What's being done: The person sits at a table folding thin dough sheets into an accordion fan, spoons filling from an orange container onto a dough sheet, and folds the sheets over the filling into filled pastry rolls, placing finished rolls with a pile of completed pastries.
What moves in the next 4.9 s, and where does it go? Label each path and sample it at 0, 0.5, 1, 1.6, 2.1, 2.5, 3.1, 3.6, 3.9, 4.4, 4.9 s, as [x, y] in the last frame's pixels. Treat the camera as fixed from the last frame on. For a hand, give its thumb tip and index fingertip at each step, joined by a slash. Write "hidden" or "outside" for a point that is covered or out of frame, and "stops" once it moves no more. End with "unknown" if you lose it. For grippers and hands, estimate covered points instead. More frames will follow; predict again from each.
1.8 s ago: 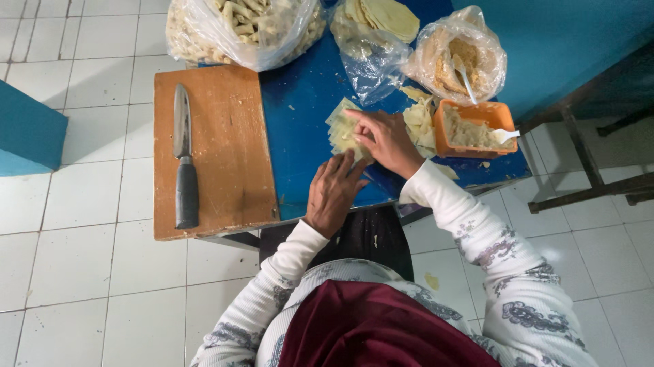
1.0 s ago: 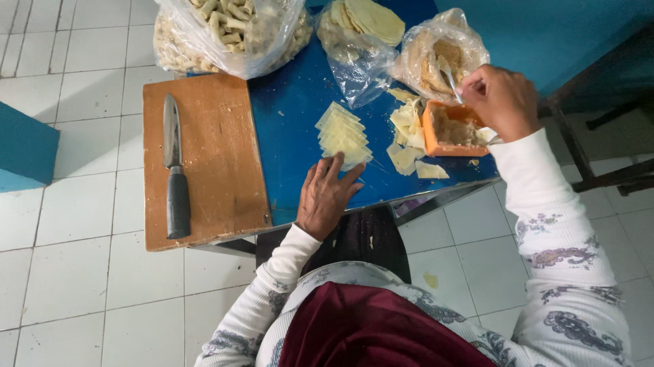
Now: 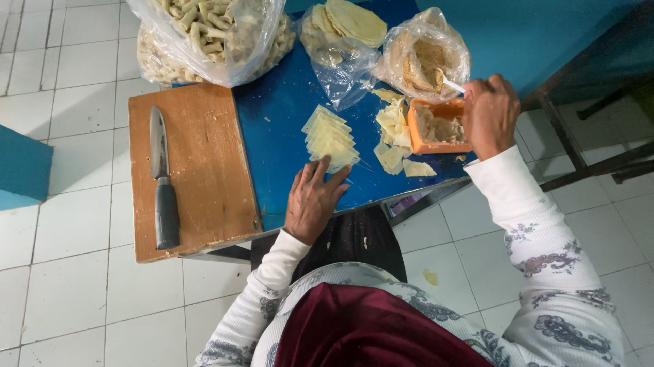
white plastic filling spoon: [453, 85] [452, 84] [429, 89] [353, 154] [383, 125] [442, 70] [438, 81] stops
left hand: [347, 187]/[347, 165] [347, 188]/[349, 165] [326, 174]/[318, 159] [322, 165]/[316, 161] [323, 158]/[320, 160] [330, 159]/[328, 154] [344, 173]/[337, 152] [345, 175]/[339, 156] [343, 170]/[339, 158] [335, 156]/[337, 154] [337, 158]/[336, 153]
right hand: [470, 90]/[471, 90] [472, 89]/[470, 87] [452, 99]/[450, 94] [382, 153]/[376, 148] [419, 131]/[415, 126] [457, 72]/[455, 65] [365, 155]/[367, 152] [359, 163]/[353, 156] [352, 157]/[353, 153] [349, 156]/[347, 150] [349, 154]/[347, 149]

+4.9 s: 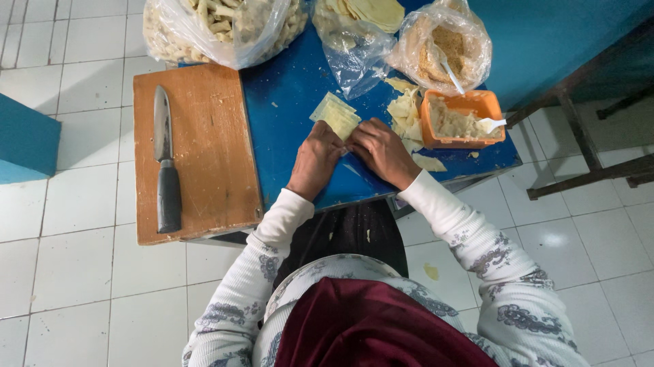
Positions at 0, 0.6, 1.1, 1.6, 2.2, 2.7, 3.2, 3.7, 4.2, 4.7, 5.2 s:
white plastic filling spoon: [452, 74] [452, 74] [452, 74] [452, 74] [452, 74] [447, 71] [443, 68] [464, 51] [454, 55] [448, 80] [363, 142]
thin dough sheet pastry roll: [344, 149] [344, 149] [343, 147] [340, 143] [334, 130] hidden hidden hidden hidden hidden hidden
left hand: [340, 151]/[339, 145] [336, 144]/[337, 142] [338, 145]/[337, 141] [334, 143]/[334, 133] [340, 171]/[335, 145] [346, 173]/[346, 148] [351, 176]/[352, 154] [352, 176]/[352, 156] [356, 178]/[356, 158] [335, 164]/[331, 150] [323, 149]/[318, 143]
right hand: [353, 147]/[351, 141] [350, 151]/[351, 140] [348, 144]/[348, 136] [354, 146]/[344, 133] [335, 129]/[319, 107] outside [454, 83]/[464, 77] [478, 66]/[479, 62] [467, 59]/[466, 55] [466, 97]/[461, 90] [387, 151]/[384, 145]

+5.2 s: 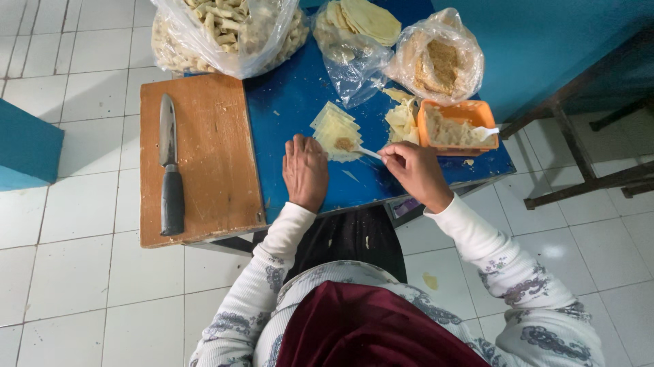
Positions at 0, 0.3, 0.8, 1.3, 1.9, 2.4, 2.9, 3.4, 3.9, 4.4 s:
white plastic filling spoon: [361, 149] [357, 150] [439, 89] [442, 74] stops
left hand: [322, 155]/[317, 150] [322, 156]/[317, 147] [319, 148]/[319, 137] [319, 150]/[317, 131] [332, 146]/[328, 129] [331, 143]/[333, 141] [331, 150]/[333, 142] [334, 134]/[333, 136] [325, 141]/[327, 134] [325, 150]/[333, 138]
right hand: [384, 158]/[382, 152] [386, 162]/[379, 152] [457, 108]/[456, 104] [363, 151]/[366, 145] [352, 154]/[347, 146] [348, 139]/[352, 136] [345, 148]/[345, 140] [342, 144]/[345, 137] stops

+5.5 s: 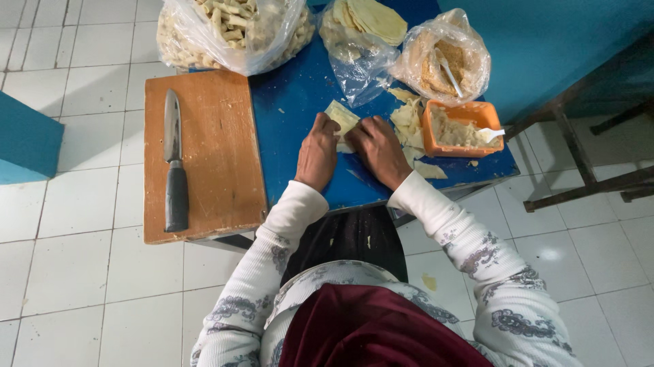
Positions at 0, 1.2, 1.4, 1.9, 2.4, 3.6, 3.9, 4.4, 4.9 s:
white plastic filling spoon: [451, 76] [451, 76] [451, 76] [451, 76] hidden [459, 72] [457, 86] [447, 85] [359, 136]
thin dough sheet pastry roll: [344, 144] [333, 93] [329, 94] [318, 105] hidden hidden hidden hidden hidden
left hand: [332, 137]/[336, 130] [330, 162]/[330, 142] [328, 162]/[328, 142] [327, 161]/[328, 141] [328, 166]/[335, 145] [341, 169]/[348, 151] [343, 169]/[350, 152] [339, 162]/[342, 148] [329, 149]/[319, 139]
right hand: [355, 140]/[350, 134] [336, 91]/[326, 76] [339, 89]/[324, 84] [331, 99]/[312, 100] outside [468, 78]/[468, 77] [470, 88]/[465, 84] [459, 92]/[454, 85] [376, 137]/[374, 134]

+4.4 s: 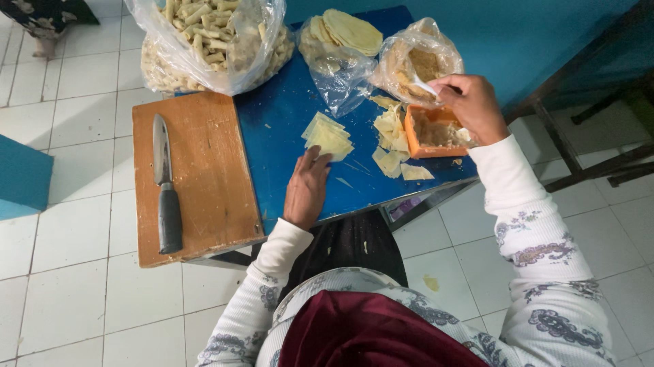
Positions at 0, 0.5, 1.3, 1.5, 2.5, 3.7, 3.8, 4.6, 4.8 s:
white plastic filling spoon: [424, 87] [344, 141] [356, 115] [426, 69] [427, 84] stops
left hand: [326, 169]/[328, 155] [316, 156]/[305, 148] [313, 148]/[310, 149] [314, 149]/[311, 150] [323, 146]/[319, 141] [321, 142]/[324, 141] [320, 144]/[326, 141] [324, 138]/[324, 135] [321, 136]/[322, 135]
right hand: [435, 92]/[429, 85] [360, 141]/[358, 139] [380, 121]/[378, 115] [438, 75]/[437, 80] [350, 143]/[347, 135] [339, 142]/[336, 138] [337, 146]/[336, 141] [335, 142]/[335, 134] [331, 143]/[334, 136]

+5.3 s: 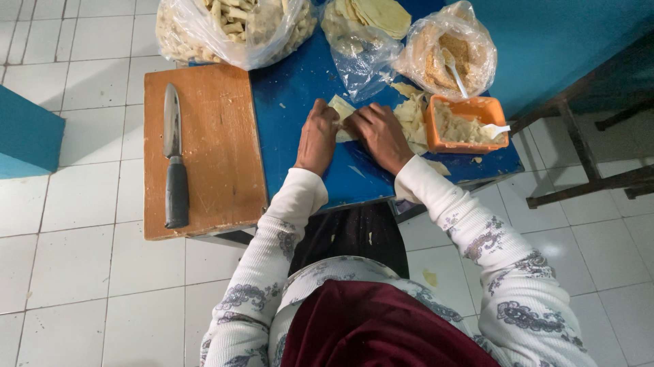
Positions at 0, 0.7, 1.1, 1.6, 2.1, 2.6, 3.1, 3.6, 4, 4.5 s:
white plastic filling spoon: [456, 76] [456, 76] [456, 76] [456, 76] [461, 65] [469, 74] [365, 135] [339, 162] [375, 136] [448, 83]
thin dough sheet pastry roll: [343, 127] [340, 106] [310, 3] hidden hidden hidden hidden hidden hidden hidden
fanned stack of square dough sheets: [341, 113] [341, 113] [341, 113] [354, 121] [346, 147] [330, 153] stops
left hand: [337, 127]/[334, 121] [330, 125]/[313, 111] [323, 117]/[320, 110] [343, 99]/[340, 95] [336, 141]/[329, 132] [323, 157]/[311, 135] [314, 173]/[302, 148] [310, 170]/[303, 148] stops
right hand: [357, 127]/[351, 119] [345, 109]/[331, 95] [327, 23]/[321, 14] [466, 55]/[469, 56] [471, 75]/[477, 76] [488, 80]/[490, 78] [393, 138]/[391, 135] [365, 163]/[367, 161] [405, 147]/[406, 144] [394, 125]/[391, 122]

